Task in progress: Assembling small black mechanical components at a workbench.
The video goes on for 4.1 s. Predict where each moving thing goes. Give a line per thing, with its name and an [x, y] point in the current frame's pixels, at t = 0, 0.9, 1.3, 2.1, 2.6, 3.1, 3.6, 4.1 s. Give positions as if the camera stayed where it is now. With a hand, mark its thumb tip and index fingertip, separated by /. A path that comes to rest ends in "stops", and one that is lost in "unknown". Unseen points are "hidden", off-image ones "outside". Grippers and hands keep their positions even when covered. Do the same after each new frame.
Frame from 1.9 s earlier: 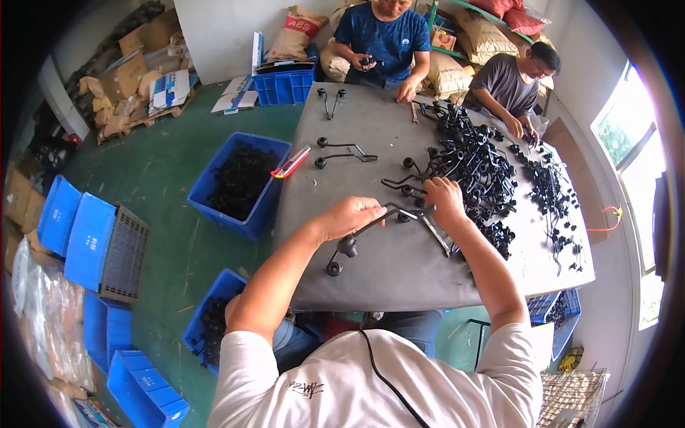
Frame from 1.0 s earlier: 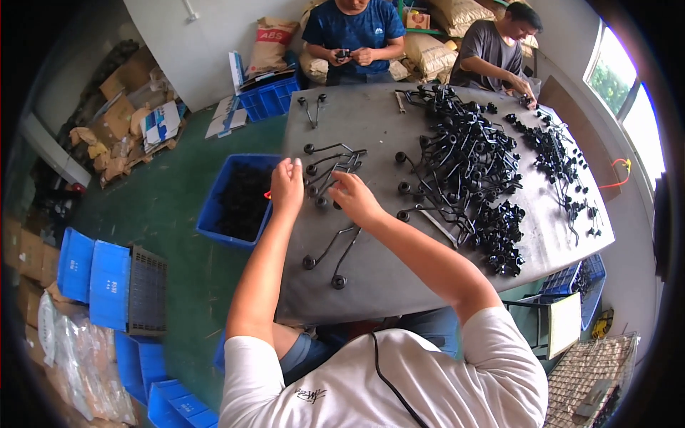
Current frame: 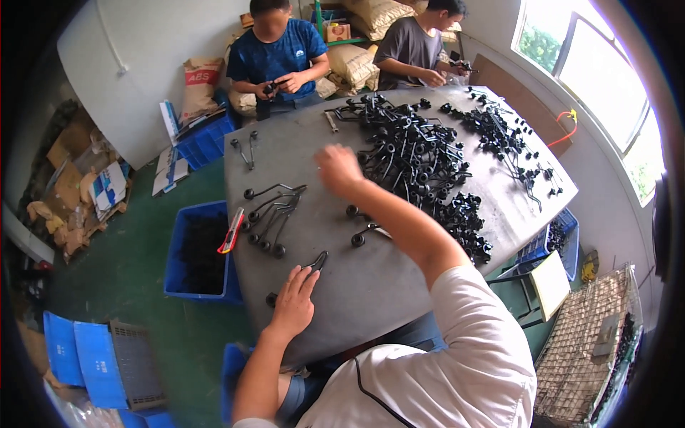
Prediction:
black wire frame with two rollers: [308, 271] [317, 273] [321, 275] [318, 284] stops
black wire frames with rollers: hidden [452, 87] [447, 40] [333, 99] [313, 156] [334, 213] [349, 216] [363, 168]
left hand: [307, 298]/[317, 273] [322, 292]/[322, 274] [325, 289]/[326, 273] [314, 263]/[292, 239] [310, 231]/[287, 225] [327, 212]/[286, 192] [291, 208]/[278, 188] [349, 231]/[337, 222]
right hand: [324, 169]/[321, 162] [463, 66]/[455, 65] [509, 10]/outside [397, 35]/[375, 42] [398, 128]/[365, 136] [398, 210]/[373, 223] [424, 197]/[394, 203] [419, 178]/[391, 179]

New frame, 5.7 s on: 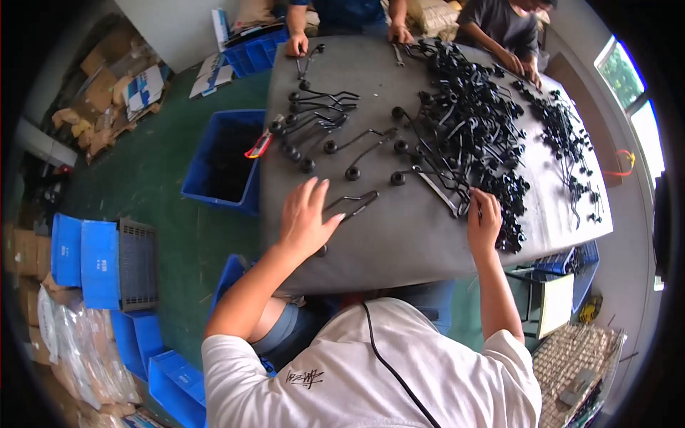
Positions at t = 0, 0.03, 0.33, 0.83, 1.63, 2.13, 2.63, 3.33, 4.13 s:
black wire frame with two rollers: [346, 211] [346, 211] [357, 222] [351, 217] [302, 212] [304, 226] stops
left hand: [338, 213]/[329, 181] [336, 219]/[327, 187] [346, 243]/[344, 208] [345, 235]/[341, 201] [309, 226]/[281, 204] [373, 246]/[378, 227] [371, 244]/[375, 224] [373, 237]/[376, 217] [381, 232]/[383, 211]
right hand: [471, 199]/[472, 189] [474, 209]/[477, 198] [479, 229]/[498, 212] [456, 214]/[471, 192] [404, 218]/[387, 218] [386, 239]/[383, 229] [392, 240]/[392, 231] [398, 234]/[400, 224] [411, 233]/[410, 212]

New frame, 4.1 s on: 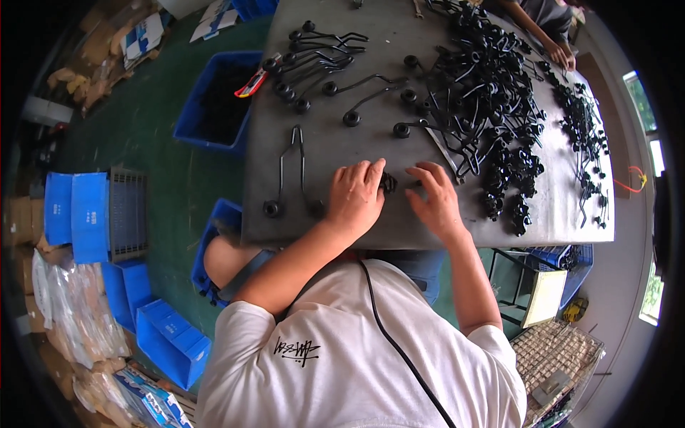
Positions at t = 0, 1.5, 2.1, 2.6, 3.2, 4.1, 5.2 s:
black wire frame with two rollers: [292, 171] [324, 175] [323, 180] [322, 178] [329, 177] [329, 176] [317, 175]
black clamp with bolt: [385, 183] [344, 180] [328, 174] [332, 171] [322, 173] [325, 173] [316, 169]
left hand: [377, 187]/[382, 164] [326, 196]/[314, 164] [323, 188]/[312, 173] [330, 186]/[323, 162] [328, 187]/[325, 160] [327, 189]/[325, 160] [311, 182]/[296, 175]
right hand: [410, 192]/[412, 170] [366, 178]/[358, 158] [345, 173]/[335, 155] [348, 177]/[341, 154] [404, 180]/[413, 165] [342, 172]/[346, 164] [398, 192]/[402, 182]

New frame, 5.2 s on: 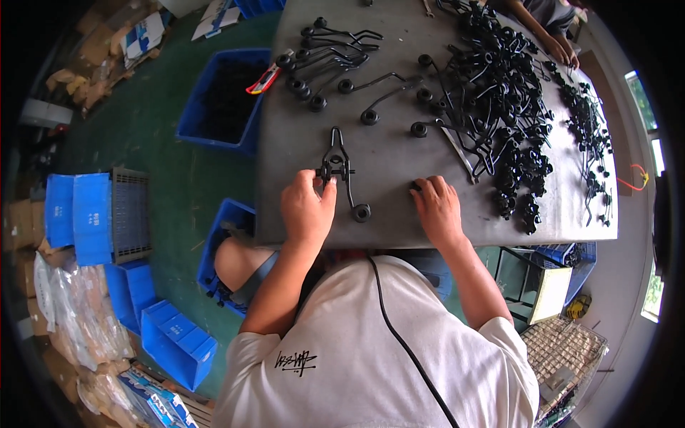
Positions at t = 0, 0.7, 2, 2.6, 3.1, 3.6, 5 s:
black wire frame with two rollers: [337, 173] [358, 186] [364, 188] [359, 191] [353, 189] [348, 187] [355, 179]
silver wrench: [457, 151] [457, 151] [457, 151] [457, 151] [457, 151] [457, 151] [437, 184]
black clamp with bolt: [335, 168] [349, 180] [356, 183] [352, 186] [346, 186] [342, 183] [354, 173]
small black clamp plate: [415, 187] [390, 187] hidden hidden hidden hidden hidden
small black nut: [435, 183] [435, 183] [391, 190] hidden hidden hidden [371, 183]
left hand: [330, 181]/[315, 173] [348, 191]/[340, 192] [351, 193]/[344, 194] [347, 197]/[340, 197] [342, 194]/[335, 193] [336, 192]/[331, 191] [349, 188]/[332, 175]
right hand: [416, 192]/[420, 181] [391, 197]/[393, 179] [393, 198]/[394, 184] [369, 201]/[374, 192] [358, 197]/[369, 204] [354, 205]/[364, 197] [437, 183]/[439, 178]

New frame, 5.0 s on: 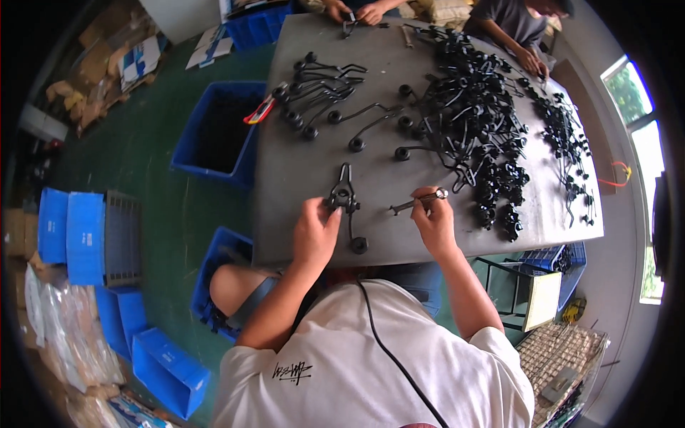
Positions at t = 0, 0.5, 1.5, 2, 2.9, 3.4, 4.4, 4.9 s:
black wire frame with two rollers: [432, 150] [432, 150] [432, 150] [432, 150] [432, 150] [432, 150] [425, 147] [409, 108]
silver wrench: [417, 201] [393, 231] [362, 242] [397, 157] [377, 200] [409, 222] [418, 203] [418, 203]
black clamp with bolt: [341, 198] [343, 202] [344, 199] [326, 197] hidden hidden hidden hidden
left hand: [337, 211]/[321, 201] [341, 214]/[322, 202] [342, 213]/[328, 201] [328, 211]/[311, 204] [252, 299]/[250, 292] [208, 256]/[228, 252] [323, 233]/[323, 215] [323, 236]/[324, 220]
right hand: [418, 201]/[419, 197] [382, 225]/[384, 217] [370, 223]/[371, 217] [406, 141]/[409, 150] [397, 178]/[408, 174] [397, 195]/[400, 189] [441, 162]/[439, 142] [436, 133]/[444, 119]

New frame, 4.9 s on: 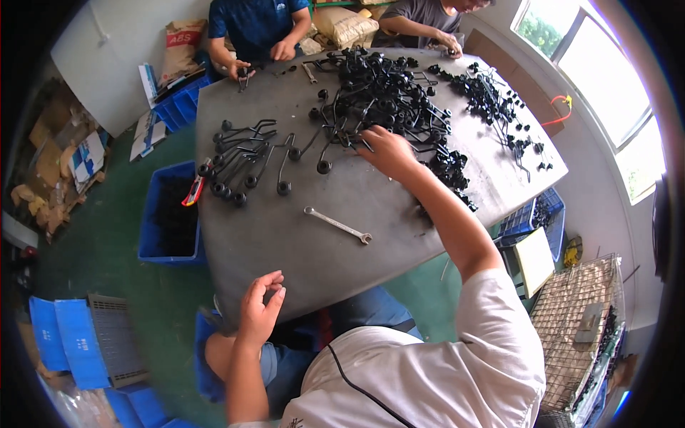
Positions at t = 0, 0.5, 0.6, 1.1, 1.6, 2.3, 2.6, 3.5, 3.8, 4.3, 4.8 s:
black wire frames with rollers: [274, 163] [274, 163] [274, 163] [274, 163] [274, 163] [268, 221] [267, 225] [261, 240] stops
black clamp with bolt: hidden [430, 165] [423, 162] [310, 260] [309, 254] [307, 243] [327, 246] [336, 243] [326, 240] [322, 230] [324, 230]
left hand: [282, 289]/[278, 273] [296, 289]/[292, 271] [292, 287]/[287, 271] [305, 270]/[285, 238] [319, 259]/[302, 232] [260, 240]/[244, 221] [261, 249]/[251, 233] [329, 250]/[330, 229] [325, 246]/[322, 226] [324, 236]/[320, 216] [318, 237]/[314, 217]
right hand: [362, 153]/[367, 137] [425, 173]/[432, 159] [420, 171]/[427, 158] [306, 259]/[302, 260] [328, 185]/[330, 174] [301, 249]/[297, 222] [327, 256]/[317, 229] [350, 228]/[359, 225] [336, 239]/[342, 234] [338, 232]/[341, 224] [337, 236]/[340, 228]

